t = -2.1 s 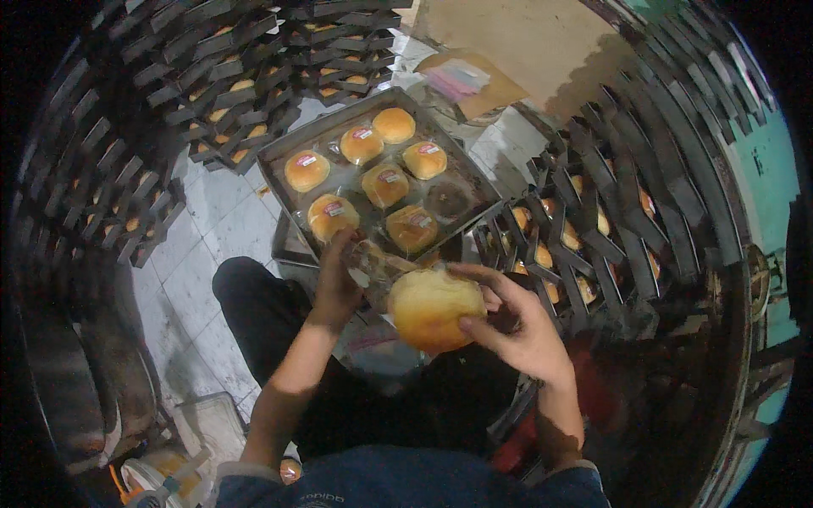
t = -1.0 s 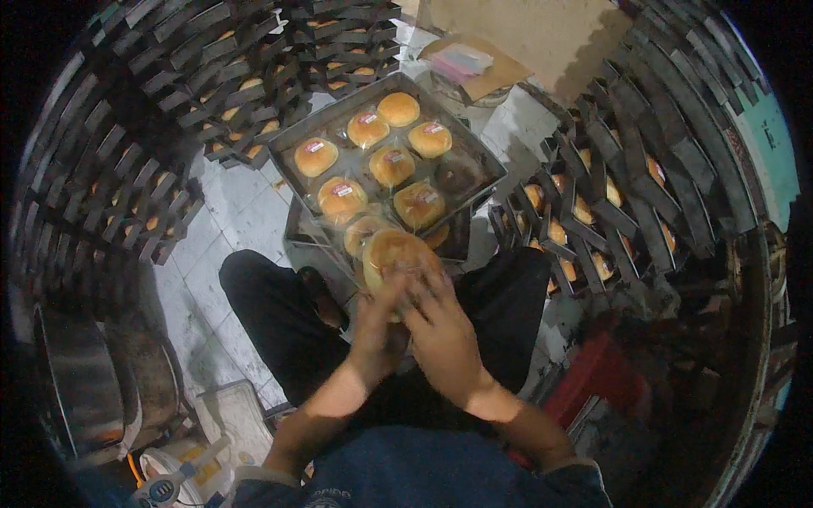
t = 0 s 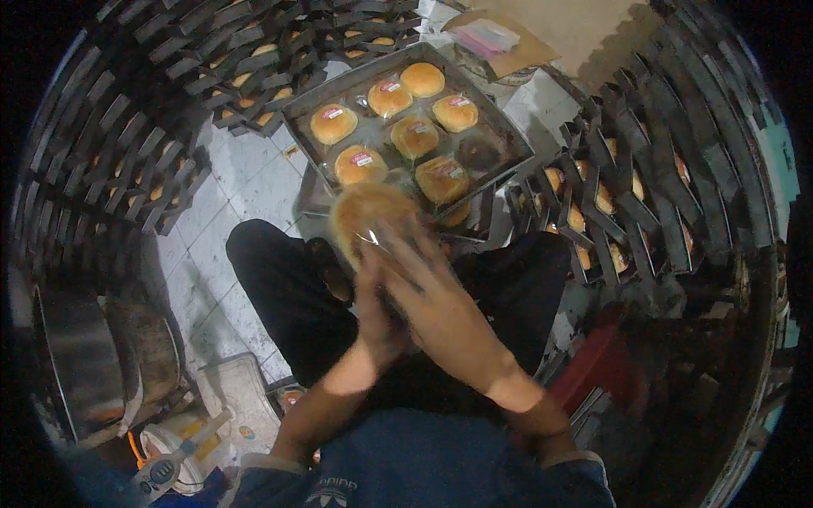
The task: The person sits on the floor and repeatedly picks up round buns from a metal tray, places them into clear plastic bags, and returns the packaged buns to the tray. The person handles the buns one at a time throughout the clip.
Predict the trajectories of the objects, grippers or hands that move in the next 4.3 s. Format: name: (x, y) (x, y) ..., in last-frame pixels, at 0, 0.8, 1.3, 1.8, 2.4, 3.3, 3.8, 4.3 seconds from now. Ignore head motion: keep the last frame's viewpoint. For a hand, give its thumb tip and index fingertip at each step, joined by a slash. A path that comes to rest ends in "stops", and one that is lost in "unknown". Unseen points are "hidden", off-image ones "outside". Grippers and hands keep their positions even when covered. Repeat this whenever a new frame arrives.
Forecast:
golden round bun: (375, 226) (335, 220) (303, 262) (269, 319) (253, 336) (295, 327) (447, 170) (492, 150)
clear plastic bag with label: (377, 239) (344, 241) (314, 280) (274, 325) (250, 336) (296, 328) (447, 170) (492, 149)
left hand: (369, 258)/(399, 222) (290, 245)/(345, 194) (248, 247)/(292, 206) (221, 315)/(232, 289) (225, 327)/(226, 316) (274, 344)/(288, 339) (358, 311)/(361, 294) (467, 203)/(468, 192)
right hand: (407, 304)/(375, 261) (368, 337)/(364, 308) (446, 354)/(436, 339) (303, 344)/(299, 331) (270, 328)/(263, 313) (321, 326)/(293, 311) (450, 192)/(467, 153) (493, 173)/(496, 161)

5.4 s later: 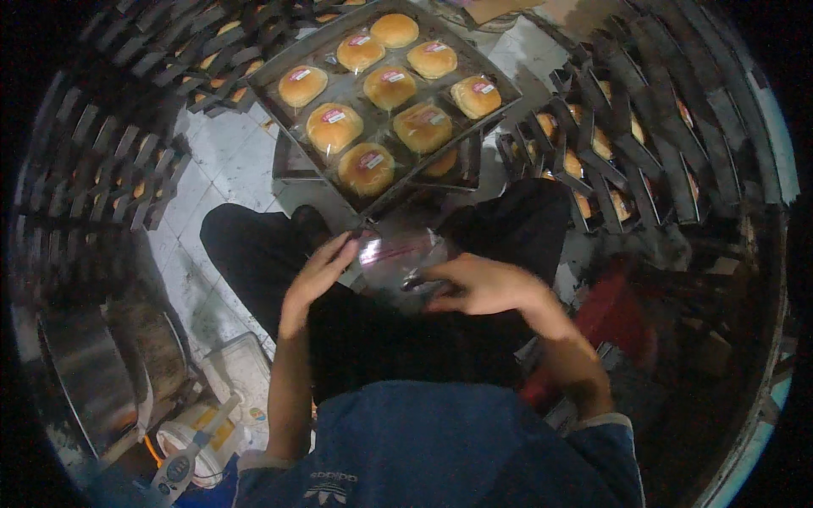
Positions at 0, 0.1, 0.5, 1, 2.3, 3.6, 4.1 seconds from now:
round bun with pale underside: (395, 30) (395, 30) (395, 30) (395, 30) (401, 39) (405, 204) (378, 177)
clear plastic bag with label: (401, 264) (402, 262) (408, 275) (365, 209) (319, 127) (353, 156) (374, 186)
left hand: (356, 246)/(358, 236) (354, 252)/(367, 236) (358, 231)/(373, 246) (340, 181)/(354, 180) (290, 113)/(299, 108) (328, 178)/(374, 144) (365, 212)/(389, 166)
right hand: (435, 310)/(415, 286) (445, 306)/(418, 268) (447, 312)/(404, 275) (357, 236)/(351, 201) (410, 52)/(401, 15) (421, 261)/(408, 216) (399, 261)/(372, 209)

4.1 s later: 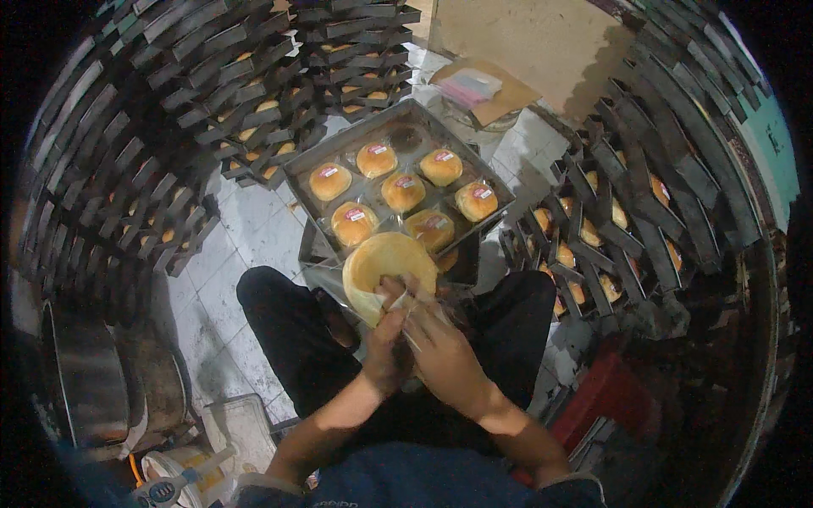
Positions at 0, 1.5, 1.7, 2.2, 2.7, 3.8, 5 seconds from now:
golden round bun: (476, 199) (476, 199) (476, 199) (476, 199) (476, 199) (476, 199) (475, 230)
clear plastic bag with label: (478, 198) (478, 198) (478, 198) (478, 198) (478, 198) (478, 198) (477, 229)
round bun with pale underside: (389, 276) (300, 311) (284, 334) (283, 360) (292, 352) (378, 219) (423, 154)
clear plastic bag with label: (385, 282) (307, 327) (285, 348) (282, 359) (294, 355) (380, 222) (423, 154)
square metal baking tray: (398, 194) (398, 194) (398, 194) (398, 194) (398, 194) (398, 194) (399, 212)
left hand: (377, 301)/(398, 266) (256, 306)/(299, 280) (240, 333)/(273, 312) (254, 360)/(255, 352) (271, 375)/(276, 385) (325, 263)/(325, 246) (327, 275)/(315, 254)
right hand: (401, 341)/(382, 300) (383, 341)/(370, 316) (309, 364)/(299, 353) (288, 349)/(288, 340) (314, 353)/(326, 348) (389, 210)/(403, 190) (482, 212)/(491, 218)

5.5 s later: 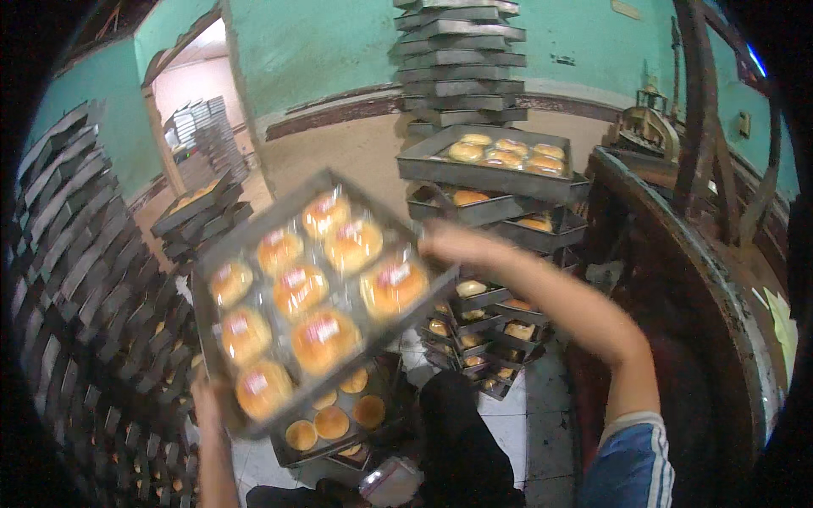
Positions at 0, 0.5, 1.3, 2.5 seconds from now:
golden round bun: (394, 287) (540, 128) hidden hidden
clear plastic bag with label: (395, 284) (540, 127) hidden hidden
round bun with pale underside: (327, 215) (497, 101) hidden hidden
clear plastic bag with label: (327, 213) (497, 100) hidden hidden
square metal baking tray: (318, 298) (476, 131) (470, 140) hidden
left hand: (218, 370)/(218, 359) (387, 128)/(388, 131) (378, 210)/(383, 207) (343, 469)/(355, 459)
right hand: (421, 252)/(425, 255) (558, 124)/(559, 127) (541, 166)/(535, 162) (406, 483)/(394, 474)

